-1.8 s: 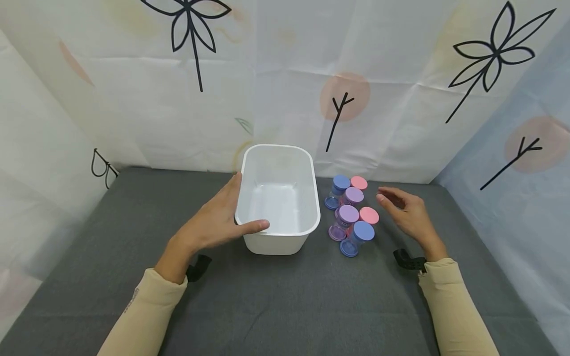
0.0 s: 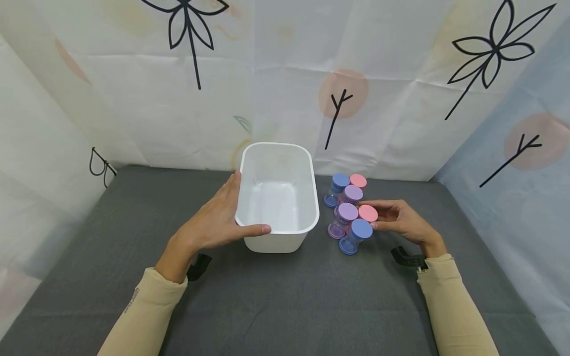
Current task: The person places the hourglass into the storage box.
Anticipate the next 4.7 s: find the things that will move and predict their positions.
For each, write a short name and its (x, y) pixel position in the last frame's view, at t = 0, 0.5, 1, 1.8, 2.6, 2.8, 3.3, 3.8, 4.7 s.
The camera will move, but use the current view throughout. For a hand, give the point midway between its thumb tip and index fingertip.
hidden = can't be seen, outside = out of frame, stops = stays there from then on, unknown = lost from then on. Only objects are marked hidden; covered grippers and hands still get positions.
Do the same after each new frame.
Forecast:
pink hourglass: (364, 217) (369, 214) (387, 199) (362, 173) (273, 152) (268, 156) (265, 169) (266, 177) (261, 177)
right hand: (366, 216) (372, 211) (393, 193) (366, 156) (264, 135) (257, 140) (251, 157) (254, 167) (256, 169)

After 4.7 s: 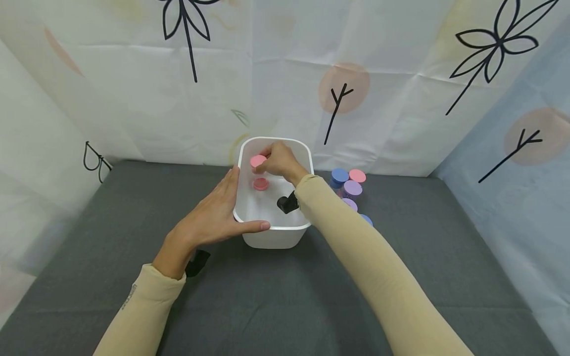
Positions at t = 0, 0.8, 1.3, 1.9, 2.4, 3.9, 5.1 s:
blue hourglass: (366, 221) (366, 221) (366, 221) (366, 221) (366, 221) (356, 232) (384, 215)
right hand: (254, 165) (255, 156) (261, 143) (300, 147) (347, 171) (362, 224) (390, 206)

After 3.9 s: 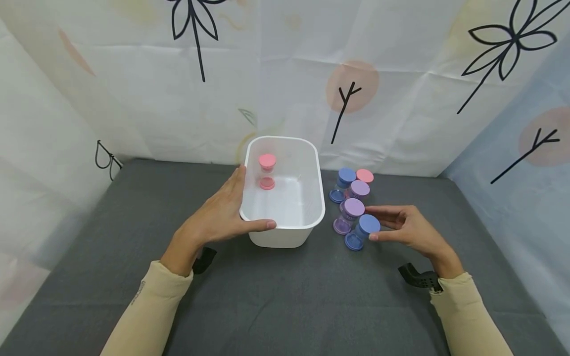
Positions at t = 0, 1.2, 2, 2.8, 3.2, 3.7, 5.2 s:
blue hourglass: (362, 232) (391, 216) (379, 198) (276, 174) (270, 175) (271, 184) (263, 187)
right hand: (369, 224) (397, 207) (383, 182) (263, 160) (253, 162) (254, 176) (258, 178)

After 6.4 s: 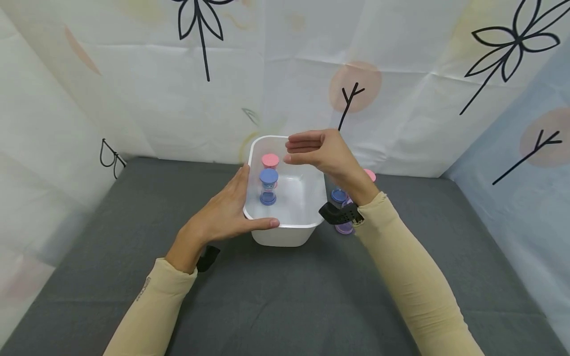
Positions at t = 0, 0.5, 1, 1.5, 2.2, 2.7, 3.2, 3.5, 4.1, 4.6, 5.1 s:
purple hourglass: (346, 225) (346, 225) (346, 225) (346, 225) (350, 216) (352, 215) (363, 205) (373, 195) (351, 197) (300, 185) (278, 197)
right hand: (285, 149) (333, 175) (357, 193) (355, 200) (350, 210) (351, 210) (366, 198) (375, 186) (349, 185) (290, 174) (262, 193)

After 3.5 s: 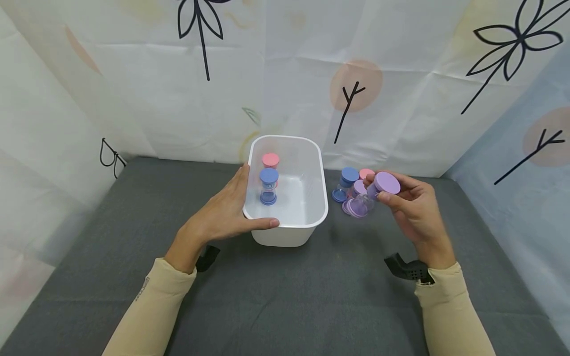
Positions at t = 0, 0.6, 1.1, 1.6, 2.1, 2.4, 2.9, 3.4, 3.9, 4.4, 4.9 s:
purple hourglass: (374, 195) (351, 196) (300, 185) (278, 196) (279, 202) (277, 201) (269, 200) stops
right hand: (376, 185) (350, 184) (290, 174) (261, 193) (261, 200) (263, 200) (263, 199) (261, 200) (261, 200) (265, 191) (279, 185)

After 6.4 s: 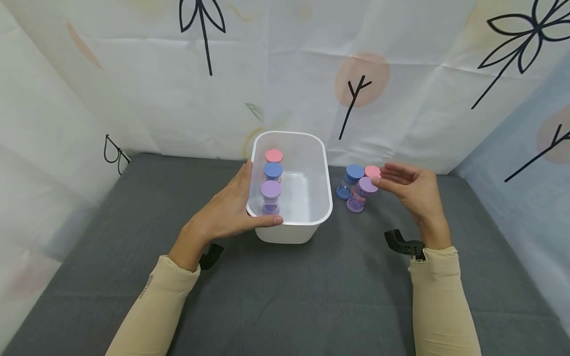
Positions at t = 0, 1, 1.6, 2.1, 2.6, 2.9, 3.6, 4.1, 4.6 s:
purple hourglass: (362, 195) (361, 195) (359, 195) (372, 185) (380, 177) (367, 178) (308, 185) (284, 205) (282, 207)
right hand: (380, 173) (366, 188) (357, 189) (372, 178) (380, 165) (366, 169) (300, 178) (266, 206) (264, 211)

